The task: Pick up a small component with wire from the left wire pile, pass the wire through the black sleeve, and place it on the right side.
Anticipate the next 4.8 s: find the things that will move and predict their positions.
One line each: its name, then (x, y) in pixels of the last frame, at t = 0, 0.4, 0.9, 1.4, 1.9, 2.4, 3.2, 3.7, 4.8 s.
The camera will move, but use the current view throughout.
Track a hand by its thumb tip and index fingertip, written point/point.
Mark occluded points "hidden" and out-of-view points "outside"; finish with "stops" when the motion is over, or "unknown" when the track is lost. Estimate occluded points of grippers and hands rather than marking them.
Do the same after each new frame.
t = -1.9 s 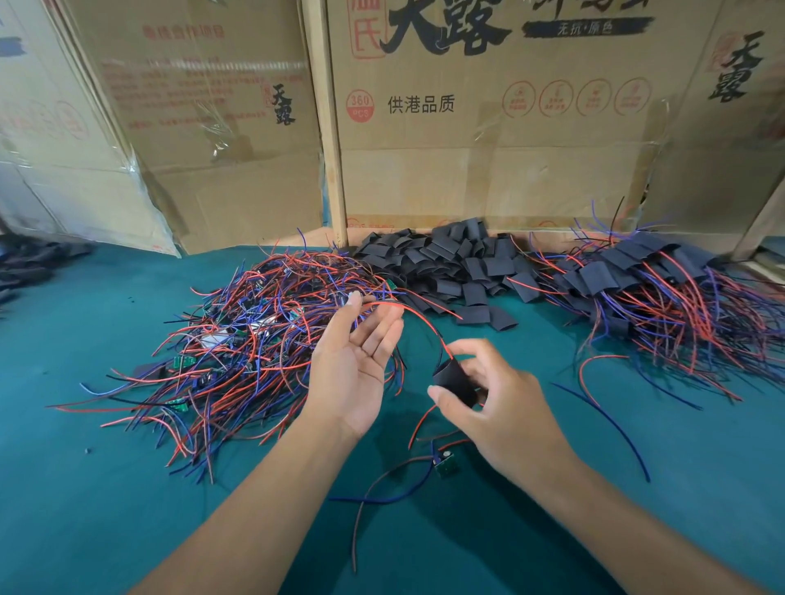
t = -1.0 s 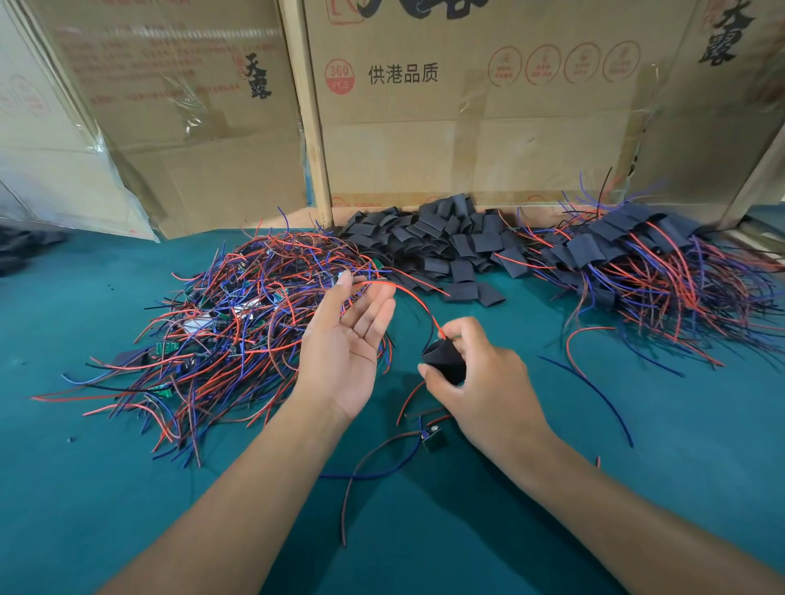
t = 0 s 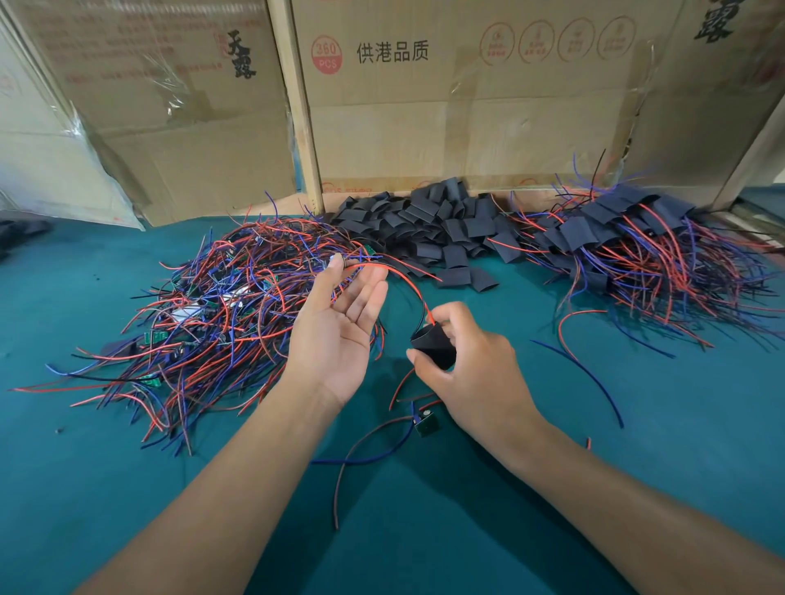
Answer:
small circuit board with wires: (343, 269) (345, 267) (351, 273) (365, 293) (422, 344) (403, 324) (406, 322) (396, 305) (351, 362)
black sleeve: (433, 346) (434, 343) (436, 341) (455, 339) (461, 354) (495, 334) (450, 353) (468, 305) (446, 341)
left hand: (339, 262)/(351, 263) (342, 259)/(354, 262) (348, 265)/(359, 266) (366, 283)/(380, 303) (450, 340)/(439, 339) (430, 309)/(395, 338) (449, 351)/(400, 339) (413, 284)/(395, 337) (363, 378)/(352, 354)
right hand: (408, 350)/(430, 323) (410, 348)/(431, 322) (411, 345)/(431, 320) (430, 328)/(434, 343) (433, 361)/(444, 370) (467, 345)/(461, 328) (425, 366)/(423, 284) (445, 323)/(451, 287) (427, 360)/(431, 328)

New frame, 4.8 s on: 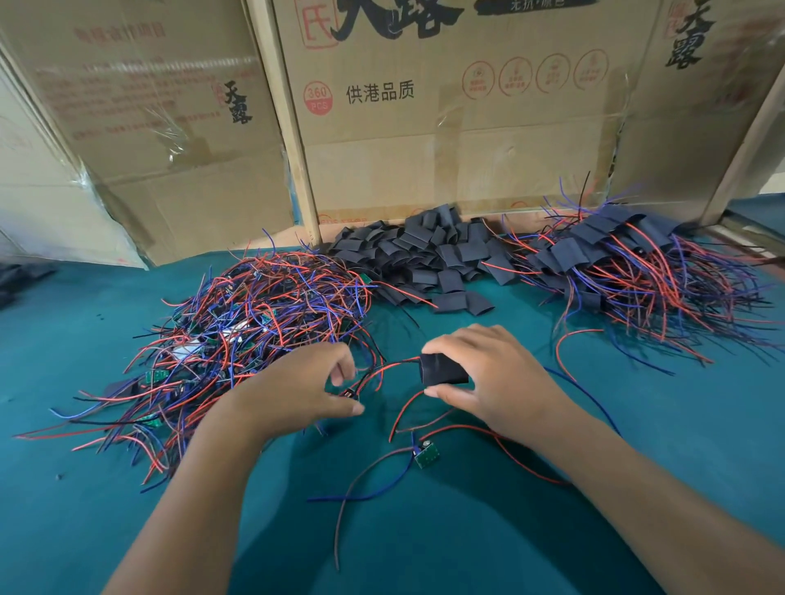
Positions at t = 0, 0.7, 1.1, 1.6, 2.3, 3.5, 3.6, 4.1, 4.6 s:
small circuit board with wires: (350, 394) (380, 378) (411, 363) (417, 356) (416, 350) (415, 370) (417, 370) (430, 370) (505, 257)
black sleeve: (443, 369) (459, 362) (447, 368) (452, 357) (450, 348) (439, 364) (442, 363) (452, 368) (507, 257)
left hand: (362, 410)/(350, 386) (404, 387)/(401, 364) (424, 372)/(416, 365) (410, 348)/(405, 354) (409, 342)/(409, 351) (424, 370)/(424, 367) (426, 373)/(427, 374) (438, 371)/(425, 375) (393, 332)/(395, 339)
right hand: (425, 389)/(428, 357) (442, 377)/(439, 343) (430, 388)/(430, 352) (430, 376)/(432, 337) (434, 362)/(432, 327) (421, 379)/(418, 347) (423, 380)/(416, 342) (436, 368)/(438, 373) (507, 244)/(513, 267)

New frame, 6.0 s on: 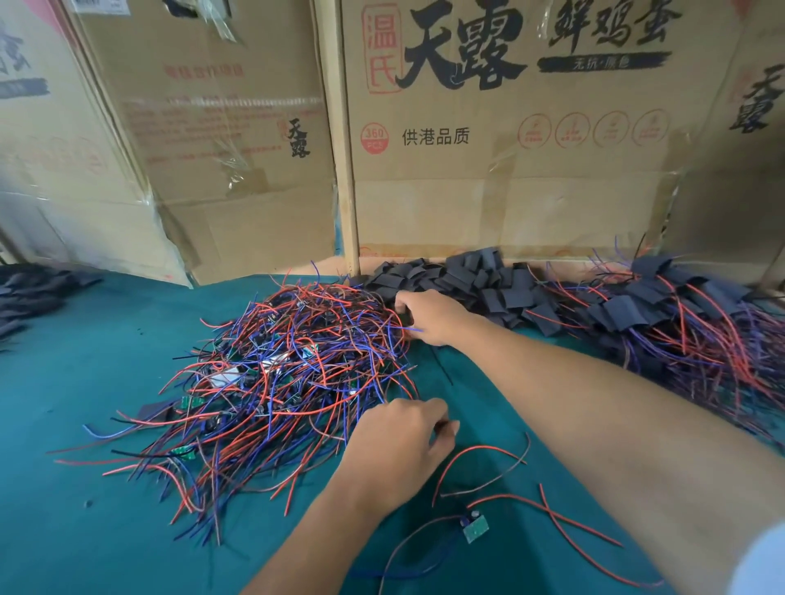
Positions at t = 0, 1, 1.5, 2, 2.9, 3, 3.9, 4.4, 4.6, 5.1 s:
small circuit board with wires: (406, 321) (512, 346) (558, 345) (456, 287) (429, 359) (428, 361) (404, 340) (374, 333) stops
black sleeve: hidden (506, 367) (506, 367) (506, 367) (501, 365) (499, 366) (536, 381) (495, 473) (497, 479) (520, 431)
small circuit board with curved wires: hidden (470, 363) (547, 404) (488, 446) stops
left hand: (456, 418)/(436, 429) (463, 414)/(455, 425) (475, 429)/(474, 407) (461, 397)/(451, 410) (434, 370)/(427, 363) (431, 368)/(432, 359) (413, 344)/(419, 342) (373, 322)/(393, 330) (370, 323)/(387, 330) (375, 327)/(382, 331)
right hand: (402, 333)/(399, 310) (515, 357)/(502, 335) (547, 356)/(546, 355) (430, 297)/(448, 290) (538, 361)/(500, 346) (539, 360)/(503, 346) (524, 383)/(503, 373) (477, 478)/(453, 444) (466, 512)/(469, 475) (501, 465)/(490, 410)

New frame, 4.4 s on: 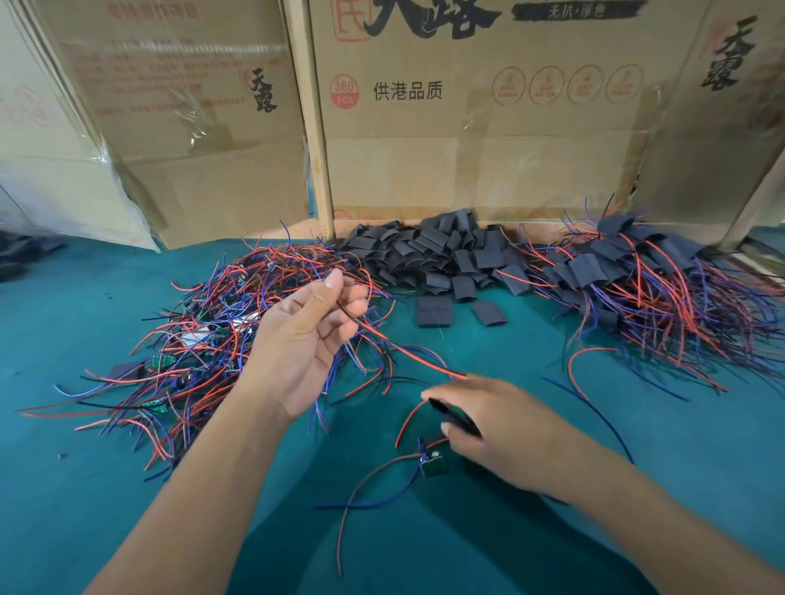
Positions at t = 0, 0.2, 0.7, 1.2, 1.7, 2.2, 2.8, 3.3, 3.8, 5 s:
small circuit board with wires: (336, 285) (332, 285) (337, 288) (338, 286) (335, 283) (333, 283) (436, 342) (453, 355) stops
black sleeve: (455, 416) (456, 420) (476, 376) (471, 382) (470, 382) (468, 387) (481, 368) stops
left hand: (333, 273)/(356, 282) (331, 274)/(350, 283) (336, 278)/(345, 283) (344, 281)/(344, 285) (339, 277)/(342, 275) (337, 278)/(336, 280) (432, 333)/(438, 339) (449, 347)/(440, 349) (452, 352)/(444, 365) (457, 361)/(448, 365)
right hand: (437, 420)/(416, 391) (424, 448)/(430, 417) (456, 405)/(449, 357) (448, 411)/(439, 365) (448, 412)/(440, 363) (448, 417)/(436, 363) (451, 376)/(465, 347) (449, 381)/(462, 347) (453, 390)/(475, 361) (443, 378)/(447, 329)

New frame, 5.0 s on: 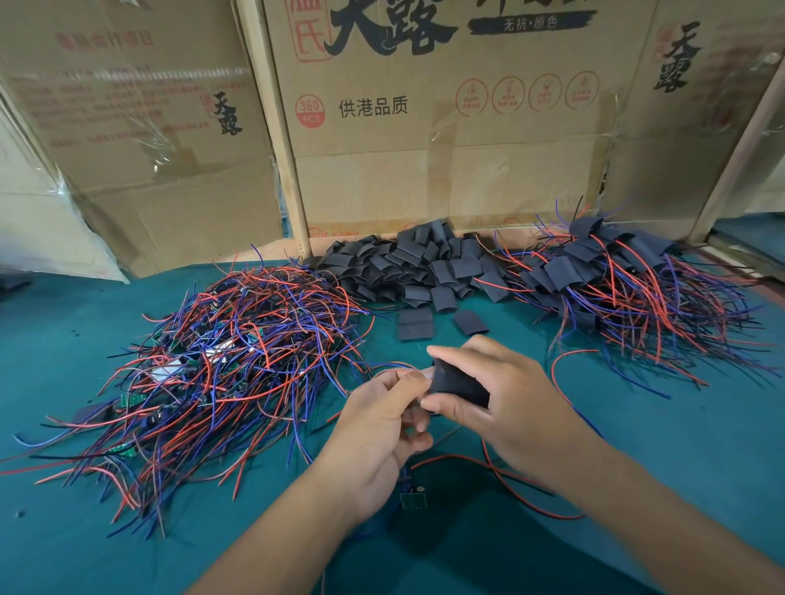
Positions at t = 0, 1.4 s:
small circuit board with wires: (432, 378) (560, 257)
black sleeve: (460, 383) (564, 256)
left hand: (436, 378)/(427, 382) (398, 356)/(407, 354)
right hand: (421, 398)/(424, 345) (558, 244)/(565, 250)

